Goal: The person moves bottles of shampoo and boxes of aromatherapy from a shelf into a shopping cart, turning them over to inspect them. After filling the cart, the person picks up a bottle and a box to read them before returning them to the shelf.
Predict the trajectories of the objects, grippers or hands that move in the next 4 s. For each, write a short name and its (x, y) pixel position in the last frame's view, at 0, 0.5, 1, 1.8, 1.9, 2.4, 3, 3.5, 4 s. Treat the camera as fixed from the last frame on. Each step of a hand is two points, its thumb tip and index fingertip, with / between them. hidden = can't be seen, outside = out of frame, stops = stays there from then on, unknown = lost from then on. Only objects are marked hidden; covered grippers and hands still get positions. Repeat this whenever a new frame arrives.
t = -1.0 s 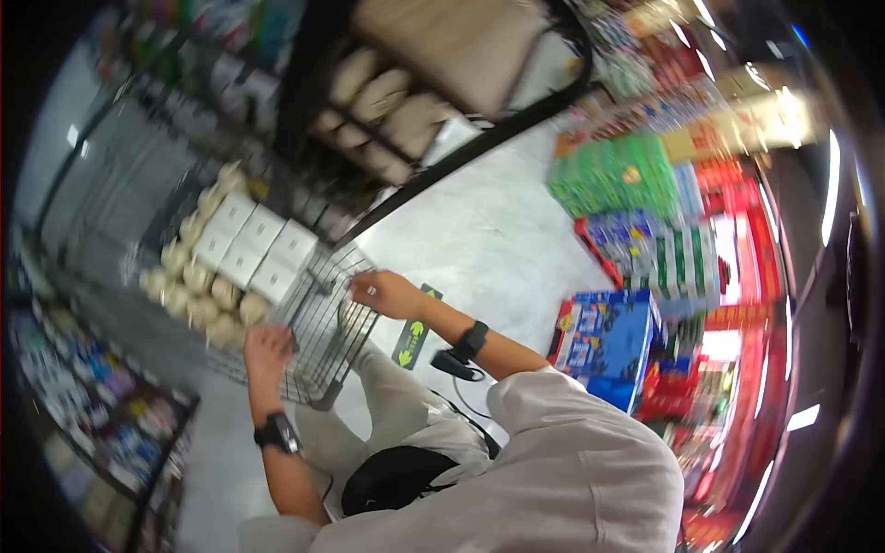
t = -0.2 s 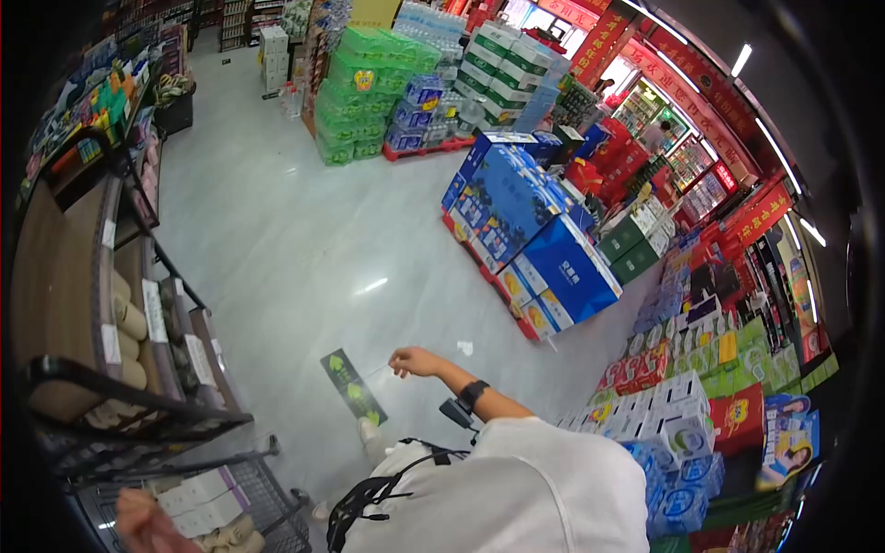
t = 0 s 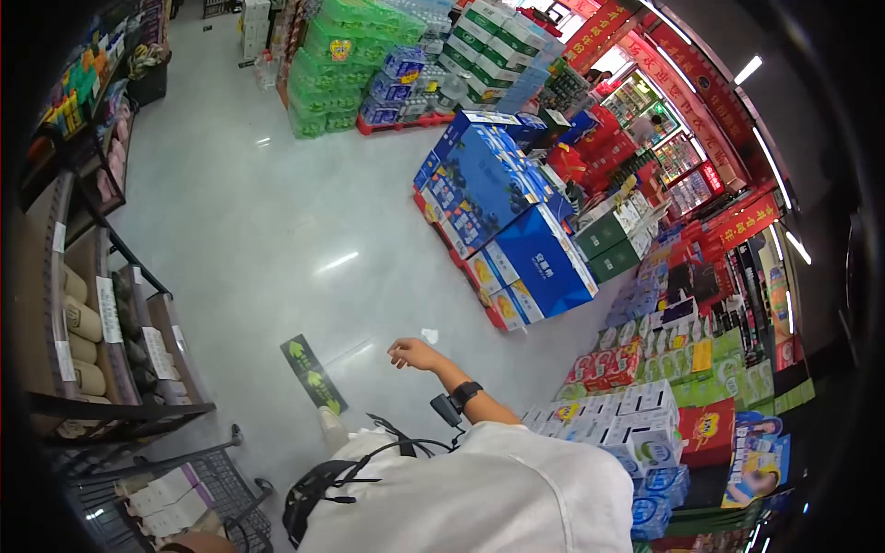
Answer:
cream pump bottle of shampoo: (82, 321) (82, 321) (82, 321) (82, 321) (82, 321) (98, 342) (103, 311) (119, 340) (198, 427)
right hand: (391, 355)/(389, 356) (385, 323)/(382, 326) (318, 227)/(318, 231) (204, 156)/(204, 163) (176, 169)/(176, 176) (90, 290)/(88, 294) (86, 301)/(78, 299) (86, 312)/(88, 327) (123, 416)/(145, 461)

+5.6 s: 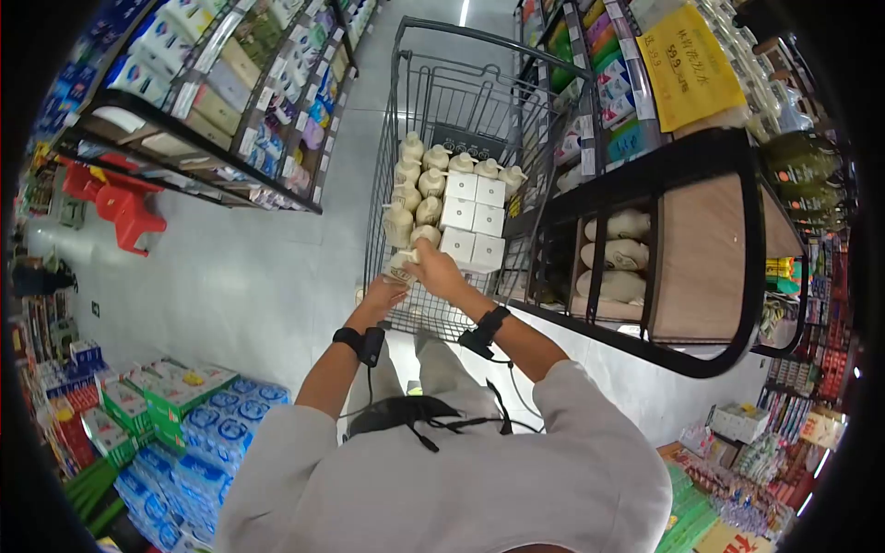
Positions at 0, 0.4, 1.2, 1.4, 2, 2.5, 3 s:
cream pump bottle of shampoo: (400, 268) (384, 229) (396, 242) (402, 252) (402, 252) (402, 252) hidden
left hand: (407, 285)/(405, 273) (402, 260)/(404, 251) (404, 256)/(398, 254) (444, 276)/(441, 280) (629, 382)/(627, 369) (675, 327)/(668, 326) (672, 322)/(674, 311)
right hand: (405, 263)/(416, 247) (383, 233)/(386, 232) (466, 327)/(462, 326) (520, 389)/(514, 395) (616, 413)/(616, 405) (682, 324)/(688, 311) (682, 309)/(683, 300)

